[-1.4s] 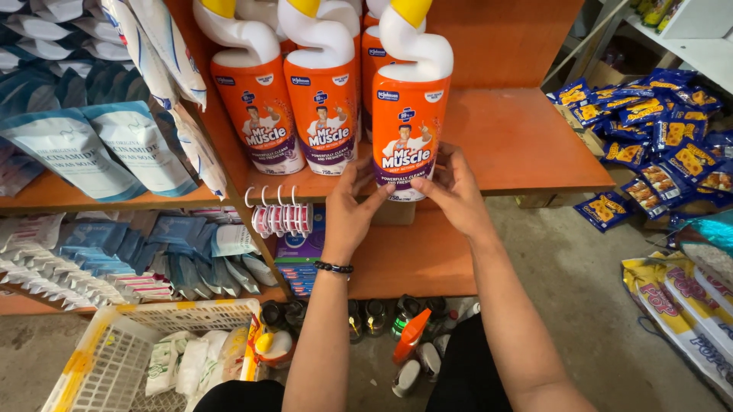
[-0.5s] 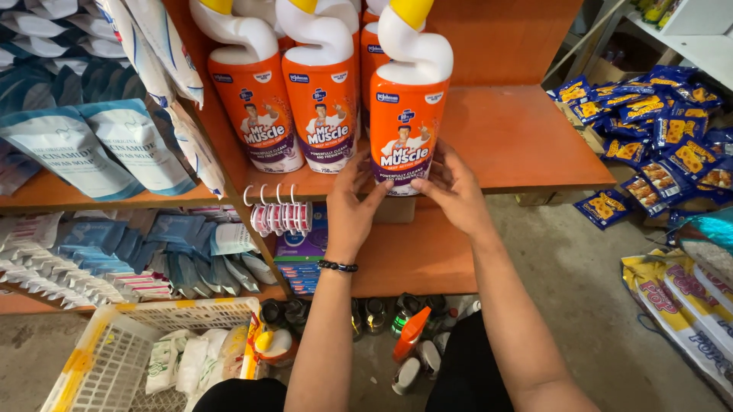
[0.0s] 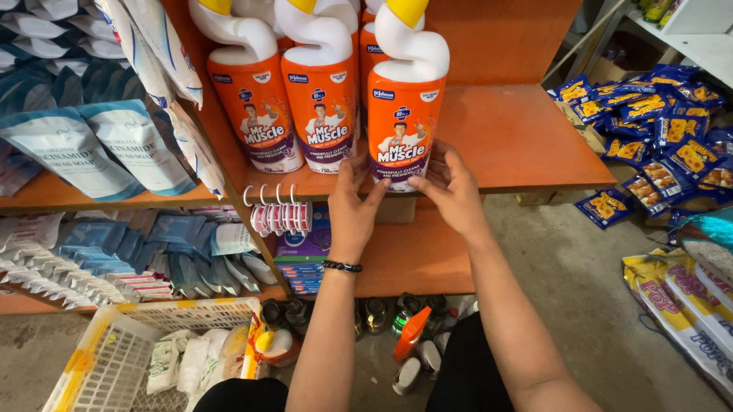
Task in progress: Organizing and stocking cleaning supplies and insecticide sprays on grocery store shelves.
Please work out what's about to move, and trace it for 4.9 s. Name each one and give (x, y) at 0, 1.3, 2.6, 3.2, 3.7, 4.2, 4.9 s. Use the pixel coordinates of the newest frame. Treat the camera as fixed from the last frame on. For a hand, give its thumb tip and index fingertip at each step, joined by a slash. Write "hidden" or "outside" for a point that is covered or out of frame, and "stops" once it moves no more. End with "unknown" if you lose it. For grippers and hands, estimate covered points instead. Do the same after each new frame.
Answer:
orange Mr Muscle toilet cleaner bottle with yellow cap: (404, 105) (395, 95) (387, 89) (387, 87) (387, 87) (398, 149) (398, 149)
left hand: (388, 181)/(366, 157) (385, 176)/(363, 154) (392, 178)/(361, 143) (397, 177)/(361, 139) (398, 177)/(360, 141) (355, 233)/(343, 217) (324, 379)/(309, 381)
right hand: (412, 180)/(424, 143) (405, 170)/(422, 135) (397, 159)/(420, 122) (397, 154)/(420, 118) (396, 154)/(420, 118) (431, 165)/(440, 150) (354, 370)/(356, 366)

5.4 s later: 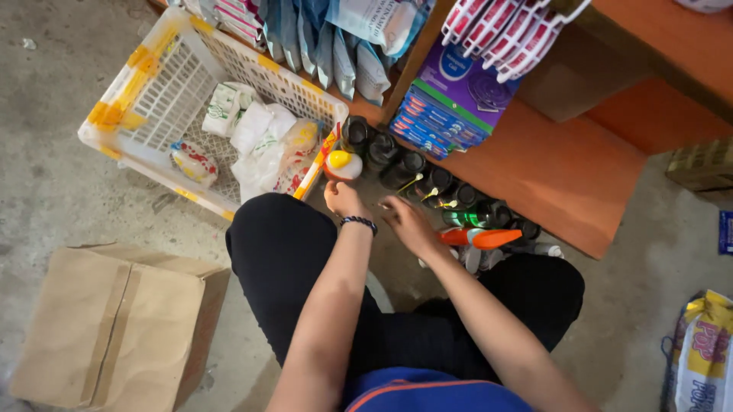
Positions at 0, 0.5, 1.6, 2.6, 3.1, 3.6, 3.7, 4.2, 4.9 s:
orange Mr Muscle toilet cleaner bottle with yellow cap: (342, 166) (344, 157) (391, 197) (388, 200) (389, 201) (390, 200) (390, 200) (385, 195) (412, 218)
left hand: (341, 183)/(331, 179) (340, 160)/(328, 150) (384, 178)/(384, 174) (389, 181)/(381, 182) (392, 184)/(384, 185) (367, 176)/(367, 175) (363, 178)/(360, 173) (372, 192)/(366, 186) (407, 228)/(410, 197)
right hand: (384, 216)/(381, 201) (355, 164)/(349, 138) (388, 204)/(391, 182) unknown

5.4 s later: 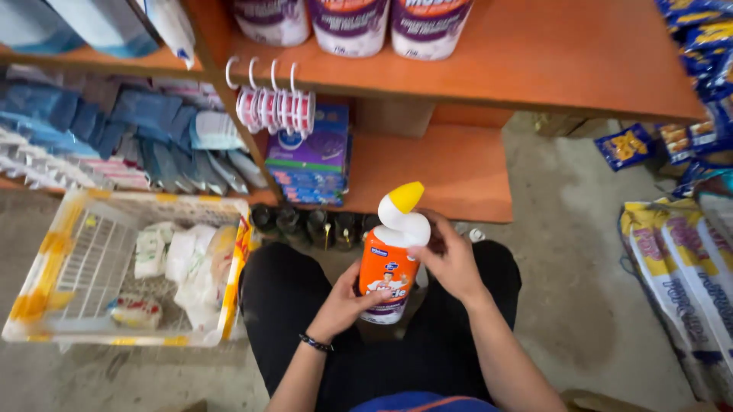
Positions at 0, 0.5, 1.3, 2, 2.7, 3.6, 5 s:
orange Mr Muscle toilet cleaner bottle with yellow cap: (392, 261) (514, 157) outside outside outside outside outside
left hand: (390, 295)/(387, 262) (505, 218)/(488, 158) (558, 61)/outside (550, 59)/(524, 15) (541, 57)/(524, 0) (542, 55)/outside (517, 42)/(508, 3)
right hand: (411, 248)/(419, 214) (486, 230)/(518, 178) (544, 84)/(602, 16) (538, 79)/(601, 21) (545, 64)/(607, 8) (546, 59)/(611, 12) (527, 43)/outside

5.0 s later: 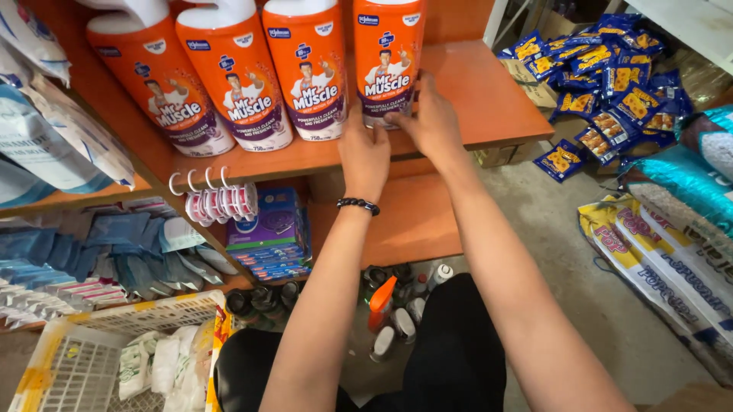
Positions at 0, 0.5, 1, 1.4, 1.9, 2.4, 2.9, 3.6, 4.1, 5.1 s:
orange Mr Muscle toilet cleaner bottle with yellow cap: (387, 48) (386, 34) (384, 23) (382, 15) (378, 8) (373, 5) (370, 3) stops
left hand: (375, 122)/(358, 97) (376, 118)/(362, 86) (378, 107)/(364, 78) (379, 99)/(363, 72) (382, 88)/(356, 64) (377, 79)/(353, 58) (378, 71)/(348, 54) (374, 70)/(354, 52) (376, 71)/(352, 49) (381, 50)/(355, 49)
right hand: (388, 118)/(416, 73) (386, 108)/(409, 66) (385, 99)/(407, 64) (383, 93)/(405, 56) (382, 85)/(404, 52) (379, 76)/(399, 42) (375, 68)/(398, 38) (376, 67)/(392, 35) (376, 65)/(392, 37) (389, 49)/(391, 40)

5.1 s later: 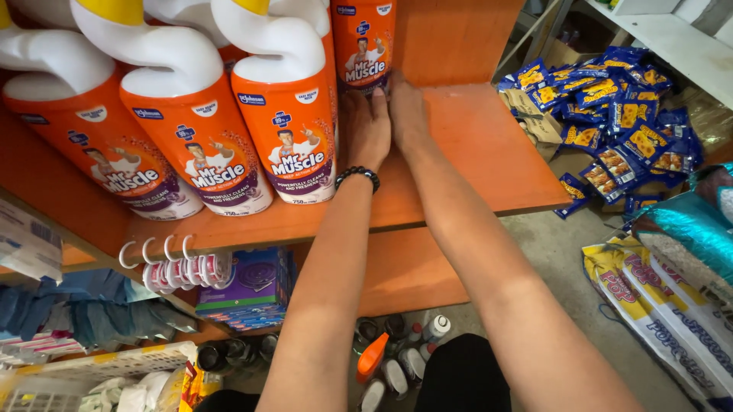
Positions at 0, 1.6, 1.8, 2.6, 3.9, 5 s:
Mr Muscle spray bottle with orange trigger: (371, 357) (371, 357) (371, 357) (374, 377) (355, 393) (428, 249)
left hand: (378, 92)/(350, 87) (377, 208)/(349, 164) (326, 308)/(307, 275) (371, 398)/(362, 379) outside/(333, 393) (392, 330)/(368, 280)

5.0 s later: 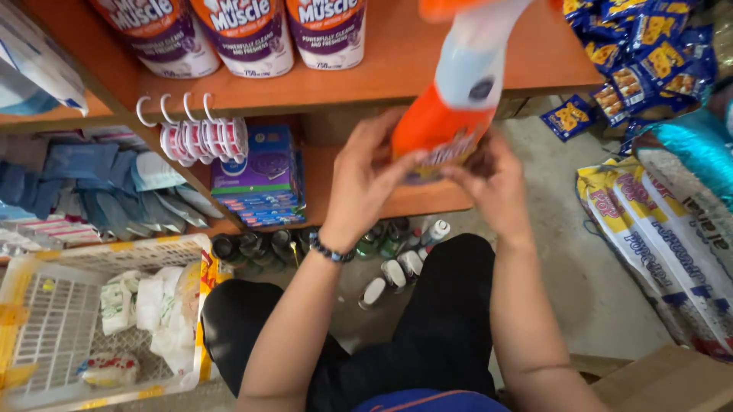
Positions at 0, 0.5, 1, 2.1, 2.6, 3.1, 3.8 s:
Mr Muscle spray bottle with orange trigger: (452, 103) (447, 11) outside outside outside outside outside
left hand: (420, 156)/(400, 114) (424, 39)/outside (408, 53)/outside (420, 21)/outside (420, 11)/outside (422, 1)/outside outside
right hand: (442, 173)/(459, 140) (445, 71)/(472, 23) (440, 50)/(468, 8) (416, 10)/outside outside outside outside

